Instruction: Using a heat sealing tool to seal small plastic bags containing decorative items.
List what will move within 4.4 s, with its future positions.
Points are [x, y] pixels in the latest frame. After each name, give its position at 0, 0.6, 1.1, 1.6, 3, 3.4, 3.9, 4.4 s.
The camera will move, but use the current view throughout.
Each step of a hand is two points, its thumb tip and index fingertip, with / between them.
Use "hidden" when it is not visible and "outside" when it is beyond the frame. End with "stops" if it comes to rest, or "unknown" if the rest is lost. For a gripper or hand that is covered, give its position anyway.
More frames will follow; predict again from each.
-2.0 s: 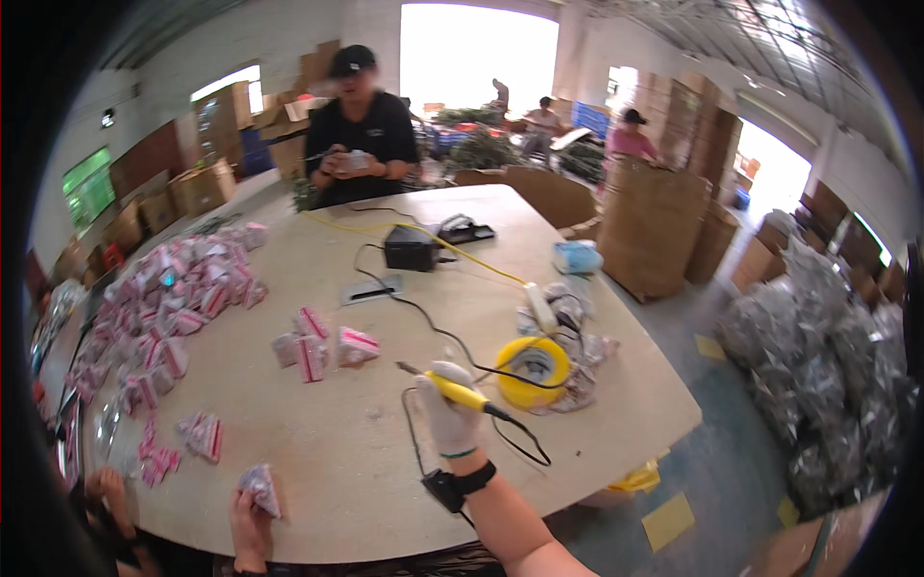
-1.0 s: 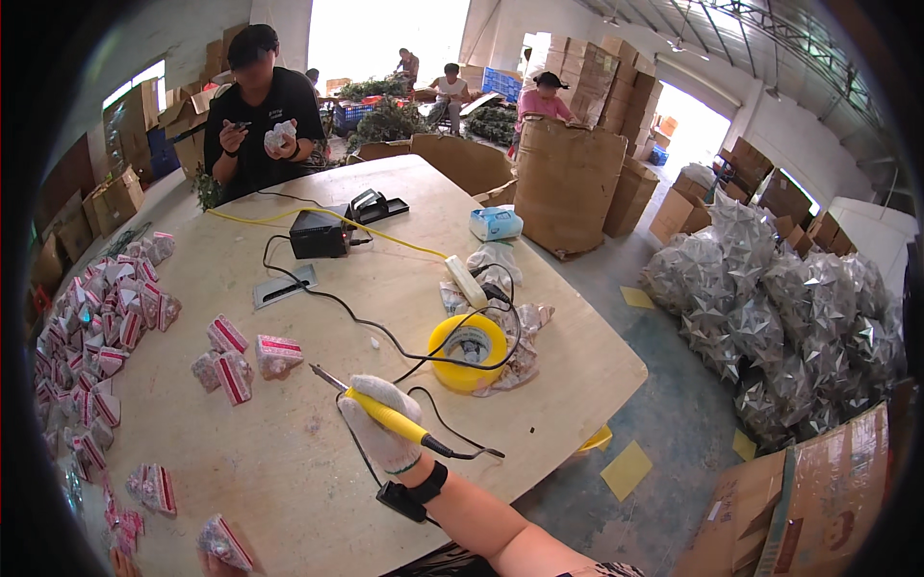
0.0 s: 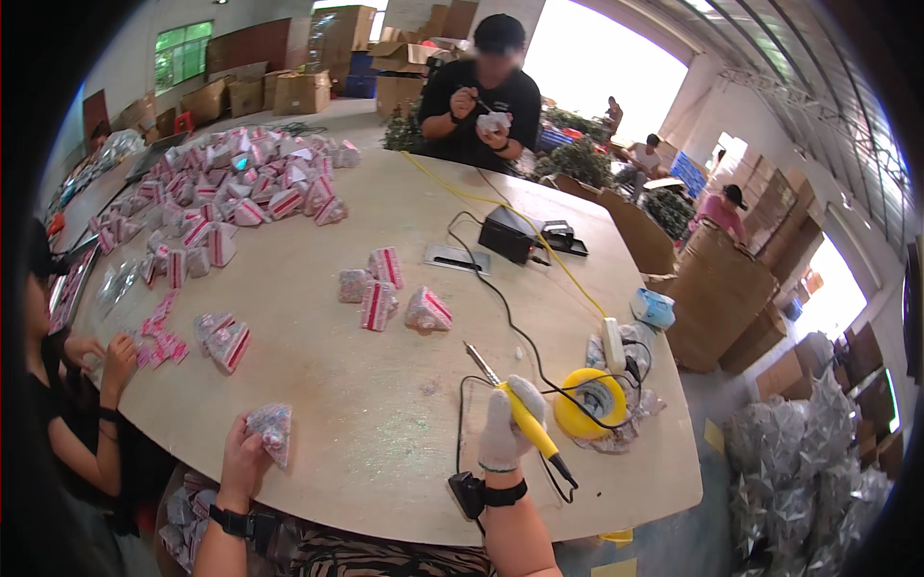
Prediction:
yellow soldering iron: [525, 418] [529, 426] [536, 427] [536, 424] [534, 426] [534, 425] [568, 424] [621, 410]
glittery cake slice ornament: [271, 430] [282, 434] [280, 439] [279, 438] [282, 438] [281, 438] [365, 419] [386, 398]
left hand: [262, 434]/[267, 412] [269, 437]/[278, 420] [273, 446]/[276, 421] [274, 443]/[276, 420] [274, 443]/[277, 419] [274, 441]/[277, 420] [370, 409]/[370, 396] [431, 305]/[426, 260]
right hand: [498, 395]/[516, 384] [500, 398]/[517, 388] [510, 402]/[524, 391] [509, 399]/[523, 389] [505, 399]/[521, 389] [505, 399]/[519, 389] [550, 393]/[568, 383] [615, 378]/[626, 372]

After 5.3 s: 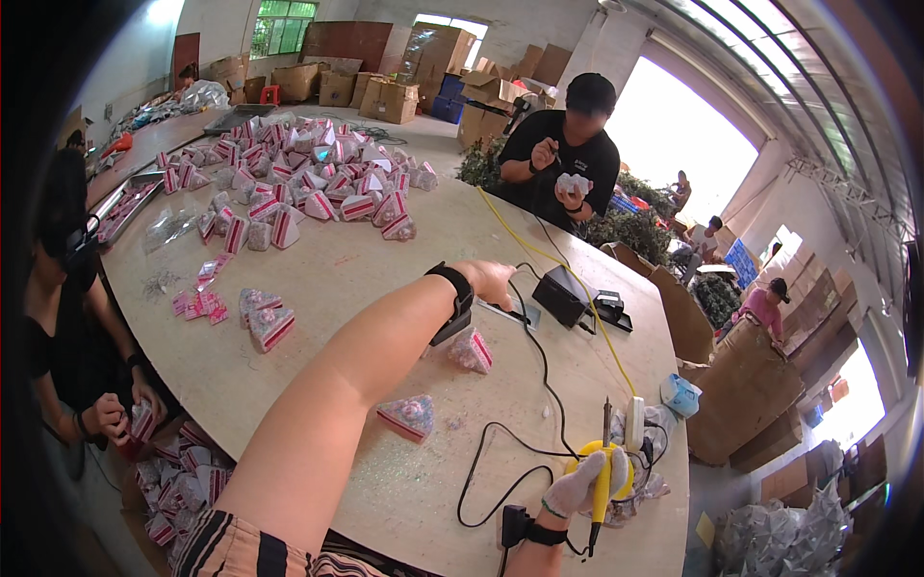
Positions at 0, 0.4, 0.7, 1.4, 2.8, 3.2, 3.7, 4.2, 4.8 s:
yellow soldering iron: [602, 485] [605, 488] [603, 489] [600, 496] [594, 509] [585, 507] [537, 495] [535, 494] [614, 505]
pair of glittery cake slice ornaments: [573, 185] [573, 185] [573, 185] [573, 185] [600, 210] [545, 306] [482, 366] [485, 369] [495, 375]
left hand: [508, 311]/[514, 269] [506, 298]/[502, 257] [533, 294]/[528, 254] [564, 267]/[542, 236] [576, 195]/[568, 217] [513, 277]/[485, 285] [466, 339]/[429, 327] [472, 340]/[434, 339] [473, 340]/[440, 338]
right hand: [599, 458]/[613, 456] [606, 460]/[624, 459] [605, 459]/[622, 459] [601, 466]/[620, 466] [610, 463]/[622, 460] [579, 476]/[603, 467] [509, 467]/[537, 455] [509, 466]/[535, 452] [599, 485]/[620, 466]

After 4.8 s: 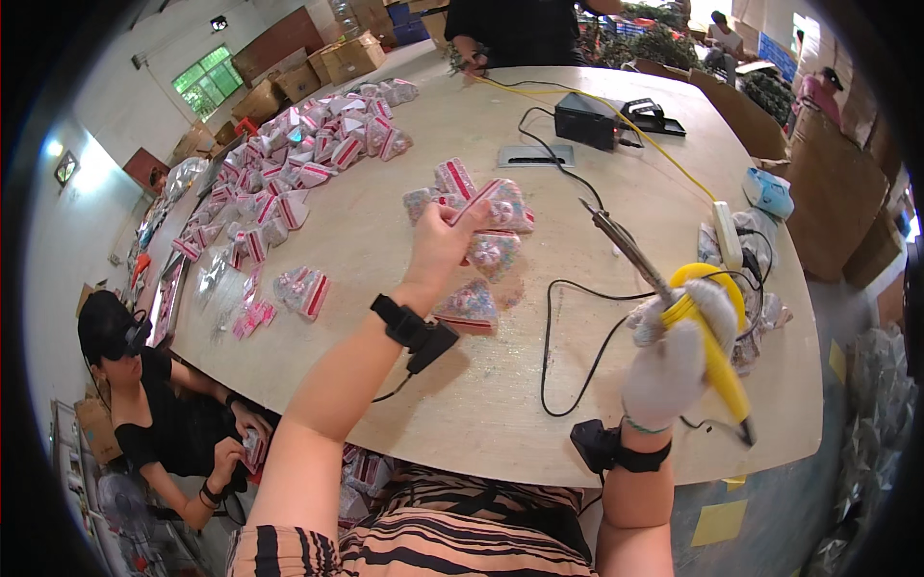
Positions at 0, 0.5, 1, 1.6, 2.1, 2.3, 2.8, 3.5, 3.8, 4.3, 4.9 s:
yellow soldering iron: [709, 355] [731, 379] [694, 371] [678, 352] [683, 361] [685, 362] [689, 365] [705, 355] [670, 342] [626, 301] [594, 338]
pair of glittery cake slice ornaments: [495, 226] [498, 225] [511, 226] [503, 230] [514, 232] [514, 235] [520, 245] [586, 222] stops
left hand: [485, 205]/[459, 221] [484, 204]/[455, 222] [498, 202]/[481, 224] [490, 205]/[474, 228] [498, 203]/[482, 226] [503, 206]/[487, 231] [524, 219]/[506, 249] [549, 234]/[535, 230] [462, 296]/[448, 256] [496, 321]/[472, 291] [486, 321]/[468, 281]
right hand: [679, 328]/[703, 294] [713, 321]/[744, 306] [688, 330]/[719, 315] [666, 313]/[698, 298] [668, 316]/[701, 301] unknown

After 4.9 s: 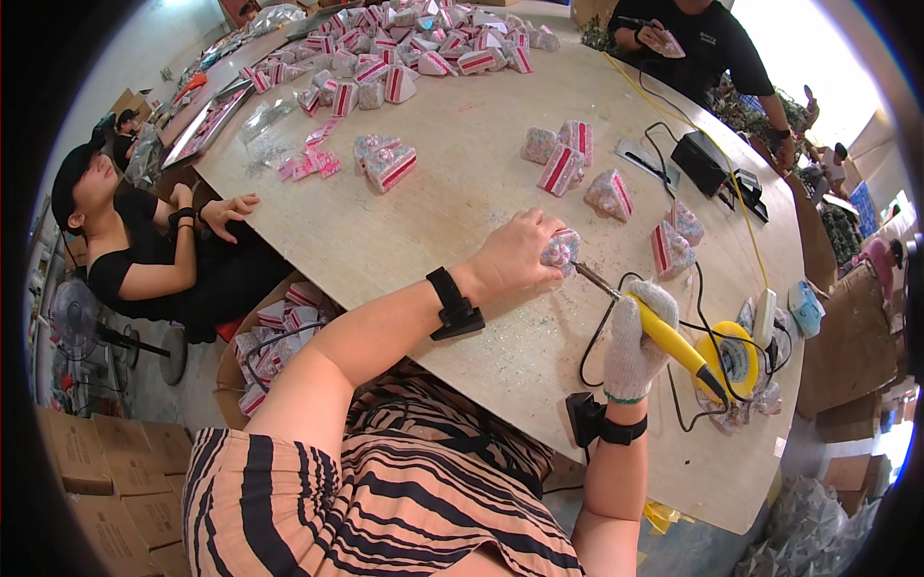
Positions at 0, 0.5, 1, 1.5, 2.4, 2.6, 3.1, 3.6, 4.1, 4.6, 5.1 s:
yellow soldering iron: [664, 333] [665, 333] [665, 333] [664, 332] [660, 331] [660, 330] [697, 347] [718, 323] [693, 354] [685, 357] [682, 361]
glittery cake slice ornament: [557, 250] [560, 252] [562, 252] [563, 253] [569, 255] [570, 255] [513, 231] [435, 231] stops
glittery cake slice ornament: [609, 195] [609, 195] [609, 195] [609, 195] [609, 195] [609, 195] [609, 195] [609, 195] [609, 195] [609, 195] [598, 226]
left hand: [559, 273]/[561, 230] [561, 275]/[564, 231] [561, 276]/[564, 233] [561, 276]/[565, 233] [562, 280]/[570, 239] [562, 281]/[570, 240] [519, 253]/[514, 215] [282, 301]/[271, 320] [393, 250]/[395, 215] [605, 200]/[624, 171] [584, 246]/[583, 222]
right hand: [625, 303]/[638, 287] [627, 302]/[640, 289] [621, 304]/[637, 292] [621, 304]/[635, 291] [613, 303]/[627, 292] [616, 301]/[630, 291] [656, 310]/[672, 300] [696, 284]/[695, 282] [683, 314]/[700, 303] [683, 317]/[704, 313] [676, 318]/[698, 311]

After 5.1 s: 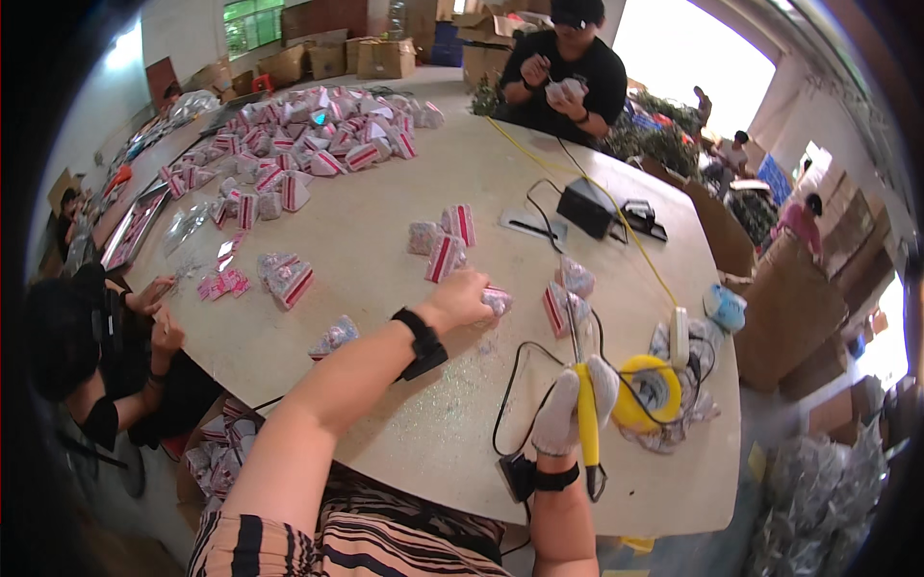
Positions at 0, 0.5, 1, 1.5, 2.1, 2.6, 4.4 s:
yellow soldering iron: [588, 413] [587, 389] [577, 387] [576, 385] [577, 389] [579, 388] [616, 402]
glittery cake slice ornament: [492, 300] [454, 344] [458, 346] [460, 344] [460, 345] [461, 345] hidden
left hand: [485, 320]/[481, 297] [456, 348]/[458, 324] [456, 350]/[462, 328] [456, 349]/[460, 328] [456, 348]/[462, 328] [457, 349]/[462, 328] [442, 269]/[434, 237]
right hand: [574, 375]/[594, 364] [543, 366]/[551, 355] [534, 365]/[542, 352] [532, 365]/[540, 353] [533, 366]/[541, 353] [534, 366]/[541, 354] [594, 365]/[604, 355]

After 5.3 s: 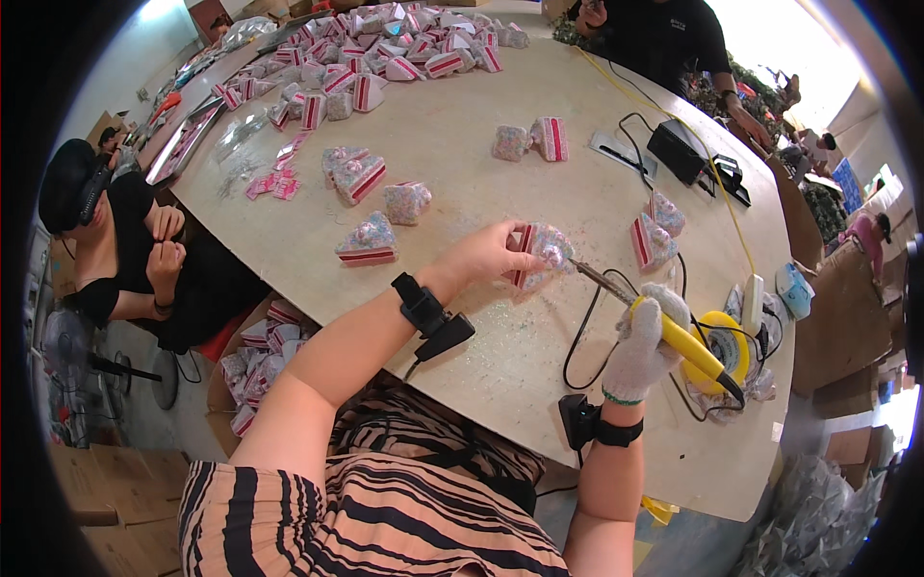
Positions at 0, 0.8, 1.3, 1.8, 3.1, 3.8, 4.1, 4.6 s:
yellow soldering iron: [681, 339] [650, 335] [651, 333] [652, 337] [648, 328] [678, 361] [701, 345] [677, 332]
glittery cake slice ornament: [539, 255] [535, 262] [534, 262] [535, 263] [533, 261] [477, 241] [455, 234] [421, 224]
glittery cake slice ornament: [510, 143] [510, 143] [510, 143] [510, 143] [510, 143] [517, 142] [531, 149] [534, 265]
left hand: [541, 267]/[532, 234] [546, 273]/[527, 236] [549, 272]/[529, 235] [553, 274]/[532, 236] [550, 276]/[533, 232] [526, 148]/[509, 138] [539, 152]/[518, 141] [526, 253]/[532, 250]
right hand: [650, 298]/[652, 288] [606, 301]/[618, 287] [608, 301]/[619, 288] [609, 303]/[620, 290] [606, 297]/[615, 284] [660, 317]/[673, 305] [681, 300]/[694, 294] [641, 299]/[643, 290]

